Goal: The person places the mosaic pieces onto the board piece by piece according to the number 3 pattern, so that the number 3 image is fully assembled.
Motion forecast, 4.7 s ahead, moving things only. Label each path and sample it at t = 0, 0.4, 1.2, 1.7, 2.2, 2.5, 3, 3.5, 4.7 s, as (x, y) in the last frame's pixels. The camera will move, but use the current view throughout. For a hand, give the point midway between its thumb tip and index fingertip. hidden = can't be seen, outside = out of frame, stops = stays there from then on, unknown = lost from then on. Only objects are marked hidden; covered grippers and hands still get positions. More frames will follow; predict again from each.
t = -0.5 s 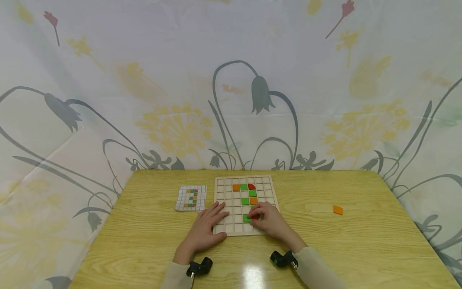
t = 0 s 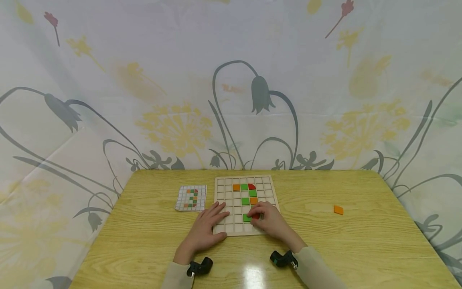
right hand: (250, 218) (250, 216) (267, 209) (295, 206) (325, 205) (338, 207) (341, 209) stops

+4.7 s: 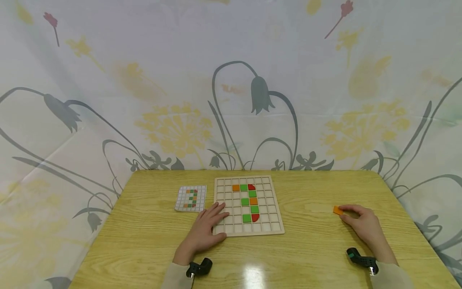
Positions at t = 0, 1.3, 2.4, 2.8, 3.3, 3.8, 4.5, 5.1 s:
orange square mosaic tile: (338, 210) (334, 212) (285, 208) (269, 207) (247, 214) (240, 217) stops
right hand: (340, 211) (332, 211) (286, 207) (269, 207) (248, 213) (242, 217) stops

